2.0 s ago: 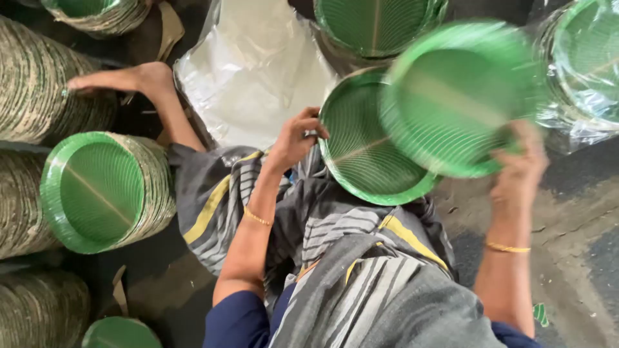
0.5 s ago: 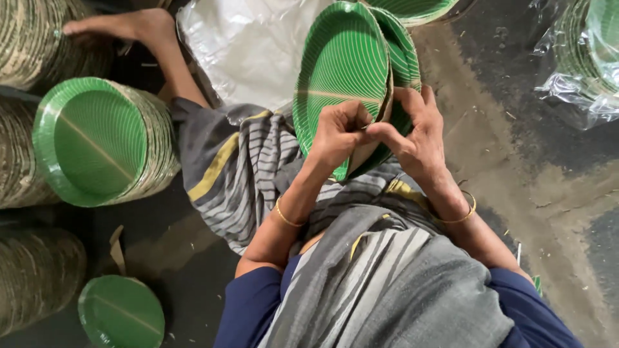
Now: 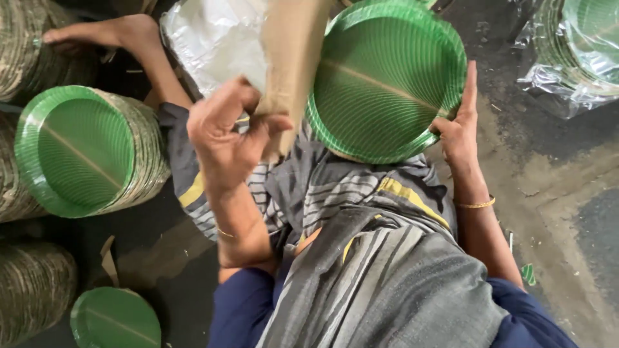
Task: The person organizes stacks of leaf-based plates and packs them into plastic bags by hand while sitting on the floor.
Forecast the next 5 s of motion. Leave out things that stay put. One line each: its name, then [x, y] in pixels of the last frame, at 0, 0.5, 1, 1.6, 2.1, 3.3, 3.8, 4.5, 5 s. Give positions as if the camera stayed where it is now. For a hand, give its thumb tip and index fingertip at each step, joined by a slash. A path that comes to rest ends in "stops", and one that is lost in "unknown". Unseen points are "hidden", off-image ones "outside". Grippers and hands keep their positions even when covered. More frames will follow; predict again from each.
stack of green leaf plates: [387, 82] [386, 80] [367, 83] [366, 100] [382, 63] [340, 87] [338, 87] [345, 84] [341, 93]
small bunch of green leaf plates: [74, 151] [74, 151] [74, 151] [74, 151] [92, 179] [84, 199] [72, 214] [158, 133] [343, 90]
left hand: [299, 117]/[278, 107] [427, 127]/[413, 67] [419, 103]/[385, 59] [379, 131]/[371, 80] [130, 185]/[132, 182] [80, 229]/[76, 223] [98, 208]/[88, 199] [132, 196]/[134, 191] [362, 187]/[360, 179]
right hand: [436, 120]/[456, 67] [445, 100]/[473, 74] [425, 109]/[434, 106] [407, 54]/[404, 13] [428, 96]/[427, 92] [417, 91]/[406, 85] [423, 93]/[404, 87] [425, 96]/[416, 101] [427, 104]/[422, 106]

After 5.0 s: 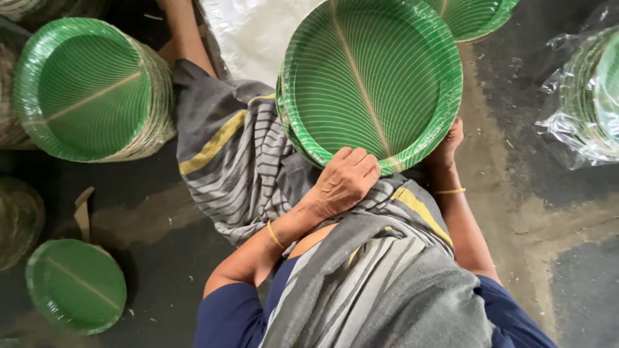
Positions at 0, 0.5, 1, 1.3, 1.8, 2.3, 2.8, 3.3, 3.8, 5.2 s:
stack of green leaf plates: [369, 85] [277, 106] [266, 119] [261, 122] [258, 125] [254, 126] [257, 129] [259, 131] [251, 132] [258, 132]
left hand: [373, 179]/[373, 172] [305, 146]/[297, 117] [282, 154]/[278, 133] [280, 153]/[283, 146] [266, 160]/[261, 131] [135, 200]/[119, 175] [275, 171]/[263, 140] [272, 172]/[265, 139] [281, 174]/[264, 141] [282, 173]/[271, 140]
right hand: [445, 120]/[440, 120] [308, 102]/[306, 102] [288, 137]/[284, 108] [282, 140]/[276, 109] [277, 147]/[273, 113] [286, 177]/[280, 115] [288, 187]/[272, 123] [289, 188]/[274, 125] [292, 179]/[270, 127] [290, 191]/[277, 129]

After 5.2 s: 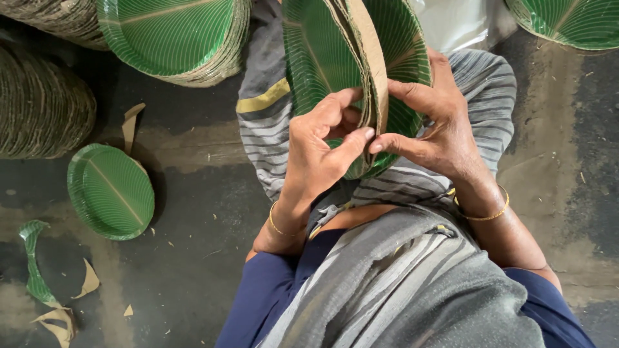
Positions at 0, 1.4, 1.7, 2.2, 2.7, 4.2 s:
stack of green leaf plates: [356, 79] [355, 75] [360, 67] [396, 62] [545, 69] [528, 87]
left hand: [367, 130]/[367, 91] [369, 130]/[358, 88] [368, 128]/[359, 97] [330, 118]/[318, 89] [383, 82]/[381, 26] [440, 9]/[433, 8]
right hand: [367, 152]/[376, 81] [377, 137]/[379, 82] [373, 137]/[374, 85] [392, 105]/[402, 73] [549, 109]/[577, 51] [444, 88]/[491, 43]

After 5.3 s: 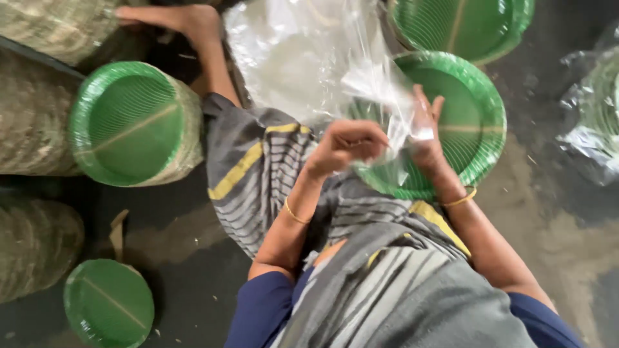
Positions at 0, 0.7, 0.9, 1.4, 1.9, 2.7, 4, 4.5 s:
clear plastic bag: [372, 87] [417, 128] [419, 131] [408, 133] [383, 135] [394, 119] [403, 42] [422, 21]
left hand: [370, 145]/[378, 137] [421, 196]/[421, 162] [415, 173]/[409, 144] [308, 116]/[307, 110] [283, 118]/[283, 120] [385, 126]/[380, 131] [295, 95]/[289, 95] [327, 60]/[333, 49]
right hand: [394, 122]/[403, 120] [471, 122]/[453, 136] [447, 141]/[448, 142] [469, 129]/[466, 135] [458, 122]/[451, 127] [418, 133]/[416, 141] [492, 72]/[486, 57] [478, 66]/[479, 54]

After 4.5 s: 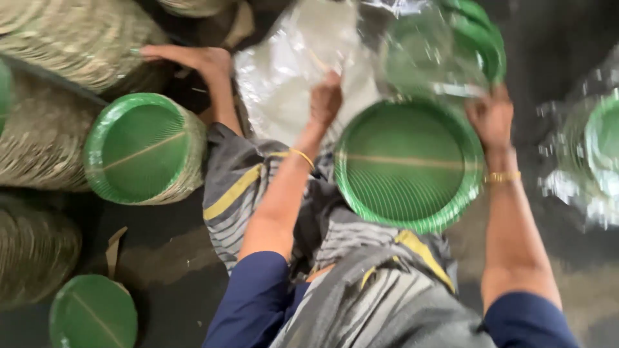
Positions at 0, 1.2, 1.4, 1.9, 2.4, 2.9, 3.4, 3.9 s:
stack of green leaf plates: [409, 164] [409, 164] [421, 158] [442, 140] [436, 153] outside hidden hidden
clear plastic bag: [421, 58] [398, 78] [410, 125] [452, 150] [468, 148] outside hidden hidden
left hand: [333, 85]/[338, 76] [355, 120]/[345, 115] [347, 160]/[338, 157] [354, 123]/[351, 127] [345, 200]/[343, 196] [331, 173]/[329, 167] [346, 142]/[343, 136] [170, 152]/[172, 154]
right hand: [470, 101]/[471, 91] [480, 113]/[485, 78] [502, 148]/[508, 141] [567, 154]/[564, 155] [467, 192]/[460, 183] outside [358, 183]/[356, 169] [350, 181]/[347, 170]

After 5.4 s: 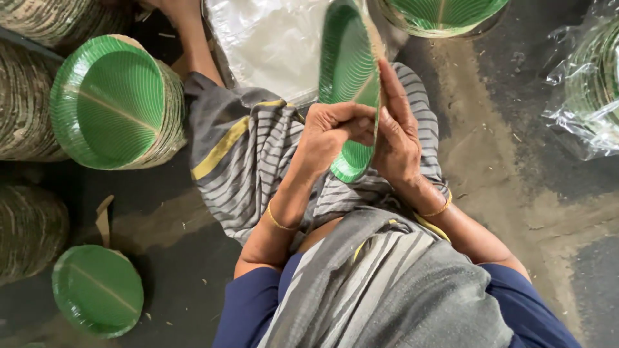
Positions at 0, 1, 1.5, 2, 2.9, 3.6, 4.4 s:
stack of green leaf plates: [351, 89] [433, 69] [428, 122] [441, 119] [333, 104] stops
green leaf plate: [443, 12] [443, 12] [443, 12] outside hidden hidden hidden
small bunch of green leaf plates: [106, 102] [106, 102] [106, 102] [106, 102] [106, 102] [79, 151] [35, 233]
left hand: [367, 123]/[378, 113] [341, 152]/[352, 152] [379, 56]/[401, 33] outside [274, 104]/[246, 79] [170, 137]/[150, 134] [55, 191]/[31, 187]
right hand: [382, 111]/[384, 64] [539, 106]/[561, 64] [459, 174]/[465, 143] [468, 177]/[495, 133] [389, 146]/[388, 140] [373, 143]/[373, 120] [377, 142]/[373, 122]

